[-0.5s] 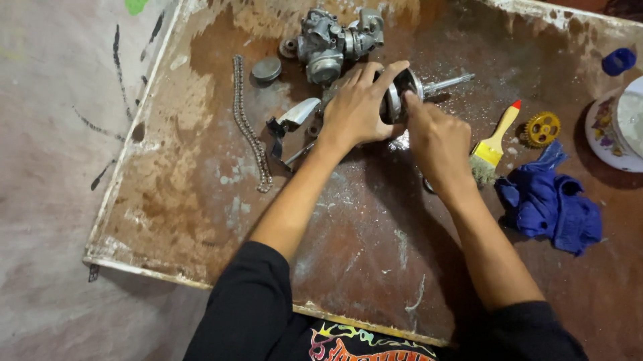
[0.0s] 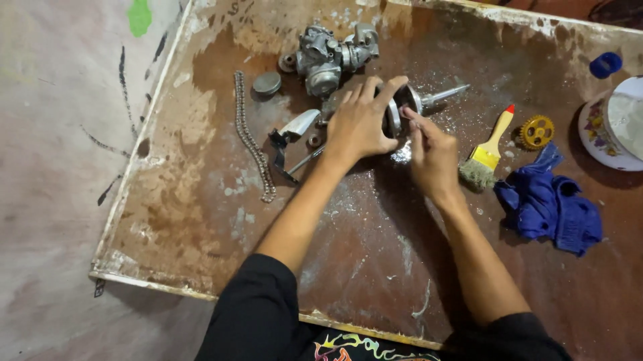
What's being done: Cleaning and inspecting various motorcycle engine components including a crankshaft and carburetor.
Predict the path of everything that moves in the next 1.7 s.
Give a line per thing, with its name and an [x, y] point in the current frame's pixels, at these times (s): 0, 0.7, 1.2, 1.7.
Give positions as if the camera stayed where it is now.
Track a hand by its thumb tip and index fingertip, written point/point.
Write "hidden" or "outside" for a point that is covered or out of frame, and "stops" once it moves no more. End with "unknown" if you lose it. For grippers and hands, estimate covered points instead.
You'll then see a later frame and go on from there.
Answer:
left hand: [392, 141]/[404, 76] [388, 143]/[397, 75] [389, 140]/[391, 74] [383, 135]/[388, 78]

